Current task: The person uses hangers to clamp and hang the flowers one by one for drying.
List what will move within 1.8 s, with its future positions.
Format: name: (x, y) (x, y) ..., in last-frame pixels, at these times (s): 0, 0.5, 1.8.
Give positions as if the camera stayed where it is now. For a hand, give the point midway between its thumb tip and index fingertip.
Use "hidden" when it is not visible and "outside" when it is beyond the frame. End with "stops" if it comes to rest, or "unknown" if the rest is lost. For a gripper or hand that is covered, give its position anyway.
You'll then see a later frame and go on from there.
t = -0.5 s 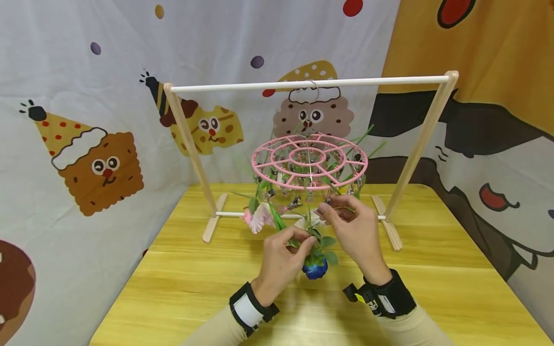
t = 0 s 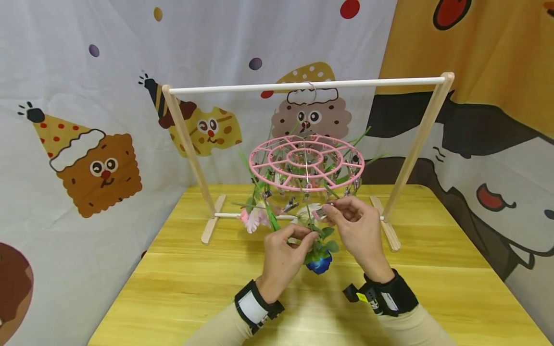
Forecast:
blue rose with green stem: (317, 252) (321, 248) (327, 236)

